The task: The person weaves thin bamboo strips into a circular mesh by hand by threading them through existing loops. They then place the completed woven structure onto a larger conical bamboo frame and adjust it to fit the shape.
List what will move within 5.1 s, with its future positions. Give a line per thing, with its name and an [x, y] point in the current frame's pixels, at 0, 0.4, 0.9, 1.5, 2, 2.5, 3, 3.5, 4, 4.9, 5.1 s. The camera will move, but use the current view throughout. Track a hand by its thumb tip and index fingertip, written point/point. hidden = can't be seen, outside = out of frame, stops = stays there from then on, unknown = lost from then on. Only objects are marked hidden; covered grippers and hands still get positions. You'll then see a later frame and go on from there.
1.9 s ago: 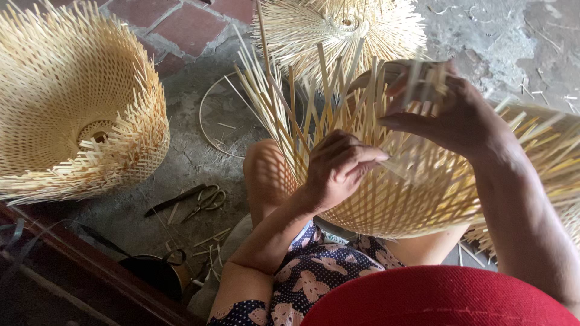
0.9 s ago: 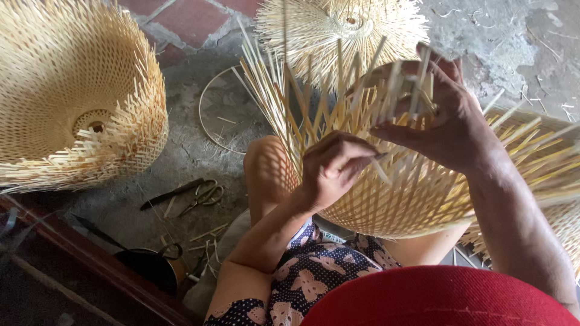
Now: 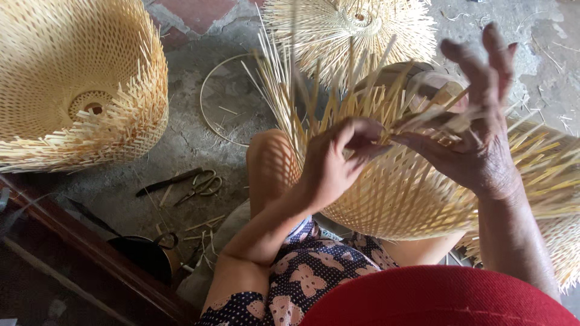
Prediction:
partly woven bamboo basket: [399, 170] [397, 169] [420, 167] [426, 171] [428, 176] [429, 181] [424, 177] [422, 172] [415, 171] [434, 167] [425, 171]
left hand: [378, 145]/[373, 130] [350, 136]/[331, 98] [409, 147]/[398, 106] [409, 162]/[416, 106] [412, 166]/[409, 152] [417, 174]/[417, 164] [420, 164]/[413, 160] [420, 152]/[410, 149] [402, 135]/[406, 124] [400, 145]/[398, 139] [417, 135]/[411, 118]
right hand: [392, 145]/[437, 69] [403, 139]/[409, 115] [499, 132]/[546, 71] [477, 144]/[500, 102] [463, 126]/outside [451, 147]/[463, 120] [434, 136]/[445, 107] [434, 133]/[449, 101] [417, 130]/[437, 120] [502, 134]/[518, 129] [473, 125]/[482, 116]

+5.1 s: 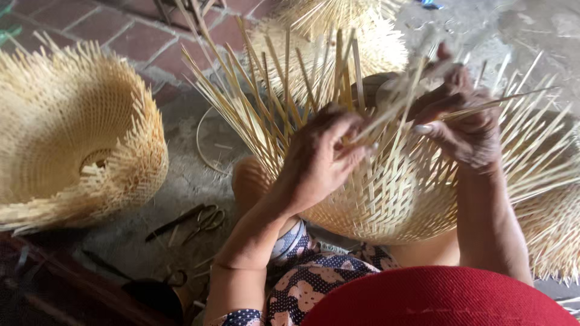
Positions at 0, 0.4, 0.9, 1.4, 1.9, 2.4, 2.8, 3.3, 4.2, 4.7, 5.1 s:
partly woven bamboo basket: [390, 172] [386, 170] [390, 171] [391, 174] [383, 172] [376, 170] [377, 171] [378, 172] [403, 177] [400, 180] [401, 182]
left hand: [378, 140]/[369, 127] [379, 159]/[375, 144] [381, 154]/[373, 137] [387, 164]/[385, 154] [372, 151]/[369, 143] [373, 143]/[366, 125] [329, 126]/[309, 94] [345, 147]/[338, 133] [407, 143]/[402, 136] [388, 149]/[395, 139] [397, 167]/[392, 112]
right hand: [420, 125]/[424, 116] [410, 134]/[420, 135] [407, 126]/[420, 125] [407, 124]/[415, 107] [403, 131]/[412, 112] [385, 125]/[396, 116] [395, 114]/[402, 113] [480, 122]/[496, 104] [473, 131]/[475, 126] [451, 132]/[458, 127] [450, 142]/[459, 134]

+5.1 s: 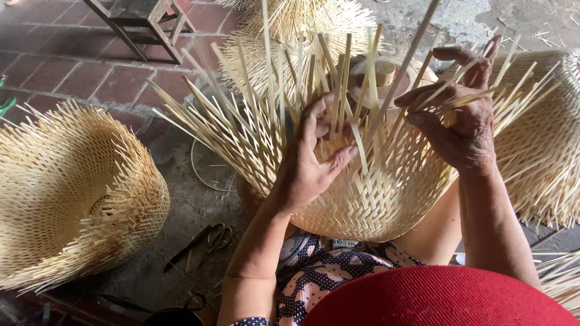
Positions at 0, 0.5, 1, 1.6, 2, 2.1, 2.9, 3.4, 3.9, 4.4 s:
partly woven bamboo basket: [362, 168] [364, 170] [364, 173] [365, 174] [365, 173] [366, 173] [365, 175] [361, 167] [365, 161] [352, 157]
left hand: [355, 154]/[329, 104] [356, 158]/[320, 99] [357, 159]/[351, 150] [365, 167]/[354, 128] [375, 164]/[369, 156] [376, 164]/[373, 158] [365, 150]/[358, 137] [367, 145]/[363, 139] [356, 168]/[352, 166] [357, 201]/[347, 199]
right hand: [399, 114]/[404, 103] [399, 119]/[404, 106] [400, 122]/[404, 109] [382, 128]/[393, 116] [382, 143]/[377, 101] [377, 139]/[369, 101] [373, 120]/[380, 117] [371, 118]/[371, 101] [361, 116]/[362, 102] [363, 115]/[365, 100]

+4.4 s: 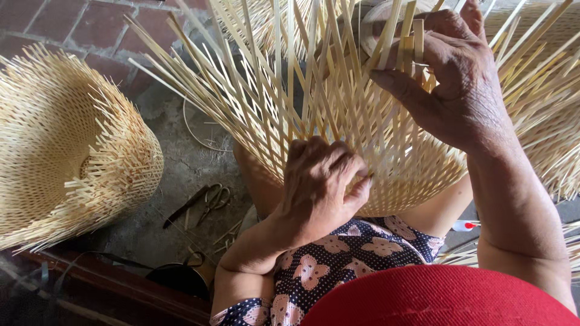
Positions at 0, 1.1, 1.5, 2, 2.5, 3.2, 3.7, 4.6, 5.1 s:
partly woven bamboo basket: [362, 127] [362, 130] [362, 131] [361, 132] [359, 132] [357, 134] [357, 132] [350, 139] [352, 138]
left hand: [365, 175]/[354, 175] [355, 151]/[353, 160] [352, 148]/[354, 149] [360, 144]/[357, 145] [361, 144]/[363, 147] [355, 185]/[345, 190] [347, 163]/[338, 177] [319, 111]/[293, 89] [325, 117]/[304, 87]
right hand: [381, 75]/[383, 56] [364, 79]/[364, 58] [359, 78]/[360, 55] [351, 82]/[353, 53] [351, 77]/[351, 51] [365, 79]/[374, 51] [376, 75]/[377, 56] [370, 70]/[378, 56] [362, 76]/[368, 69]

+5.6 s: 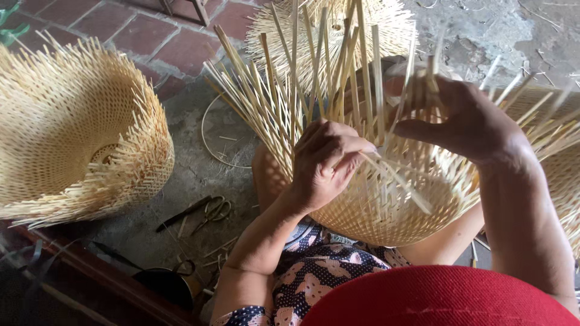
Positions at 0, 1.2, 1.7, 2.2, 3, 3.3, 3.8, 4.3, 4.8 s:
partly woven bamboo basket: [390, 170] [386, 168] [382, 166] [385, 167] [382, 165] [398, 160] [407, 175] [398, 175] [393, 175]
left hand: [369, 149]/[365, 147] [376, 142]/[367, 136] [373, 138]/[357, 126] [375, 142]/[362, 139] [342, 110]/[326, 83] [381, 119]/[379, 108] [400, 132]/[388, 121] [391, 148]/[388, 116] [404, 158]/[395, 151]
right hand: [398, 131]/[392, 91] [384, 115]/[395, 108] [385, 112]/[388, 104] [374, 112]/[375, 105] [446, 124]/[450, 117] [558, 125]/[566, 109] [458, 120]/[466, 118] [437, 115]/[439, 118] [429, 133]/[441, 111]

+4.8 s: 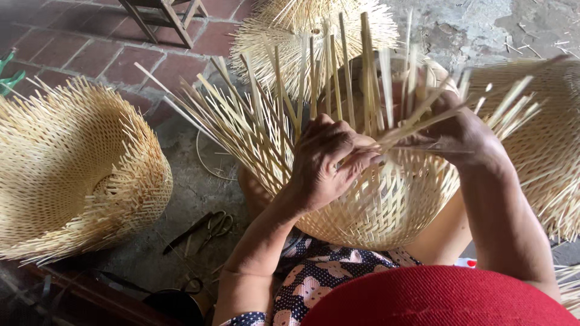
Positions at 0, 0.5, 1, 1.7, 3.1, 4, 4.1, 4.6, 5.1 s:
partly woven bamboo basket: [372, 172] [370, 175] [377, 176] [376, 178] [371, 175] [355, 170] [355, 171] [353, 167] [364, 165]
left hand: [378, 155]/[367, 150] [370, 153]/[354, 138] [381, 156]/[374, 148] [380, 149]/[369, 144] [364, 136]/[347, 123] [303, 130]/[270, 106] [313, 127]/[289, 101] [338, 120]/[333, 99] [364, 136]/[351, 115]
right hand: [402, 124]/[410, 101] [389, 123]/[409, 112] [402, 146]/[399, 133] [404, 124]/[414, 116] [377, 124]/[390, 97] [368, 110]/[362, 95] [366, 118]/[363, 90] [415, 88]/[424, 98] [415, 95]/[411, 99]

